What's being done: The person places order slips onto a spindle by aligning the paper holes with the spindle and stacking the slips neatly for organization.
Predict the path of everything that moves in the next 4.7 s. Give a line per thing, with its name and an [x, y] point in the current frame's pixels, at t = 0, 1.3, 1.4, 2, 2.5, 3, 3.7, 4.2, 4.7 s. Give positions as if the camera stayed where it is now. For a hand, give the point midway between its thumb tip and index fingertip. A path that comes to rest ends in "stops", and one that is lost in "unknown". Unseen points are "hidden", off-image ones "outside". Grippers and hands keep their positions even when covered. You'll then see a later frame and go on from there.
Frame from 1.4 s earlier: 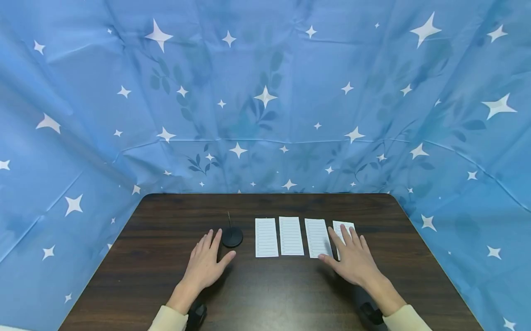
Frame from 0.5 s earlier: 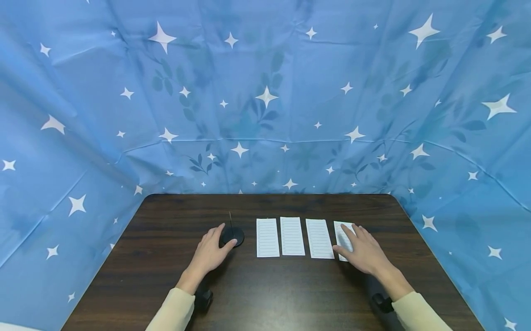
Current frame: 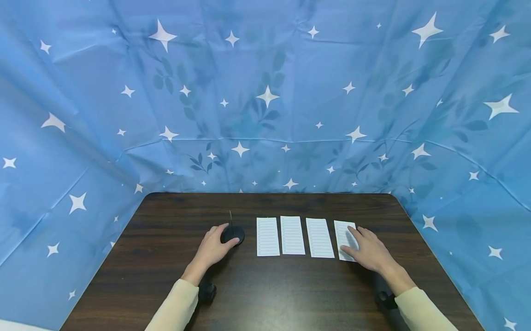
white lined order slip: [347, 240] [346, 240] [346, 240] [346, 241] [347, 238] [344, 234] [331, 230] [324, 228] [316, 226]
right hand: [351, 239] [352, 243] [352, 243] [353, 240] [355, 238] [350, 236] [337, 231] [331, 231] [323, 230]

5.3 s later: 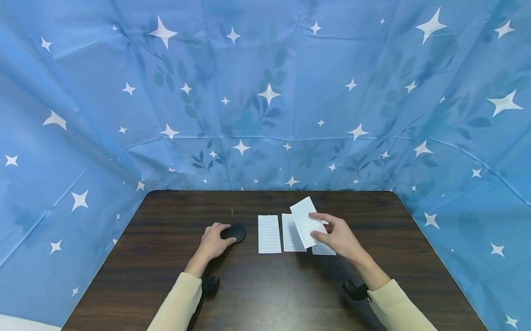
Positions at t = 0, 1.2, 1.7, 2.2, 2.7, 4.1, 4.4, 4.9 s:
white lined order slip: [308, 222] [287, 217] [277, 215] [268, 212] [261, 212] [248, 214] stops
left hand: [237, 233] [236, 232] [236, 232] [236, 232] [236, 233] [227, 208] [229, 203] [231, 202]
right hand: [315, 226] [294, 221] [285, 219] [276, 215] [269, 215] [255, 216] stops

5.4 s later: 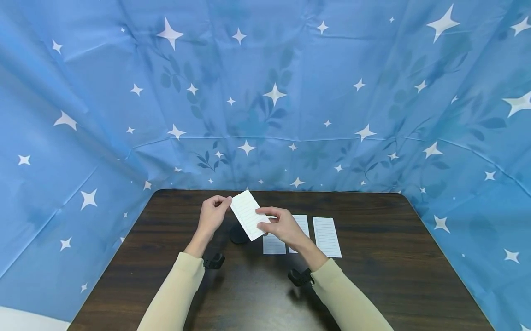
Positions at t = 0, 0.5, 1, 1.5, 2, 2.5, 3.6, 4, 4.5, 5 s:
white lined order slip: [251, 215] [250, 216] [250, 218] [249, 219] [250, 222] [250, 226] [251, 236] [252, 240] stops
left hand: [235, 201] [235, 203] [234, 205] [235, 205] [235, 209] [236, 213] [238, 223] [239, 225] stops
right hand: [260, 220] [260, 221] [261, 223] [260, 224] [260, 228] [261, 233] [261, 242] [262, 244] stops

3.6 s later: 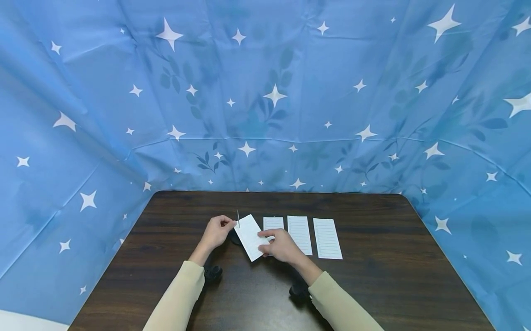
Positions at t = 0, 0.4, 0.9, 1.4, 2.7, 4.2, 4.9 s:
white lined order slip: [251, 237] [252, 241] [252, 244] [252, 245] [250, 246] stops
right hand: [261, 243] [262, 246] [262, 248] [263, 250] [264, 255] [307, 242] [325, 238]

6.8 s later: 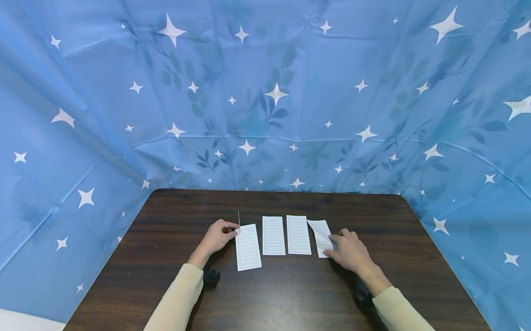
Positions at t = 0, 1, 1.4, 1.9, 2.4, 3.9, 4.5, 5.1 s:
white lined order slip: [323, 238] [320, 237] [320, 236] [320, 239] [320, 235] [305, 222] [299, 218] [293, 215]
right hand: [332, 246] [331, 239] [329, 240] [329, 241] [330, 237] [316, 227] [311, 223] [304, 220]

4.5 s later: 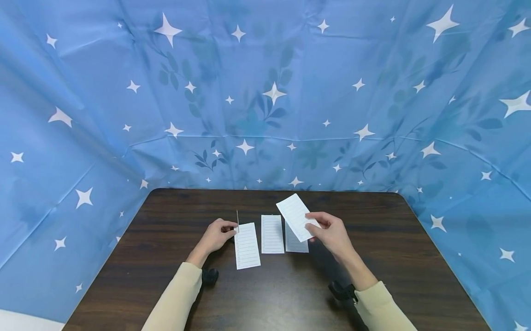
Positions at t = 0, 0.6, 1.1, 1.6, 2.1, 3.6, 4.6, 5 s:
white lined order slip: [298, 217] [292, 213] [283, 210] [275, 208] [271, 207] [261, 210] [255, 212] [253, 214]
left hand: [240, 230] [240, 231] [240, 231] [240, 231] [239, 230] [233, 210] [237, 202] [238, 203]
right hand: [310, 222] [303, 219] [295, 215] [289, 213] [284, 212] [274, 214] [267, 217] [265, 218]

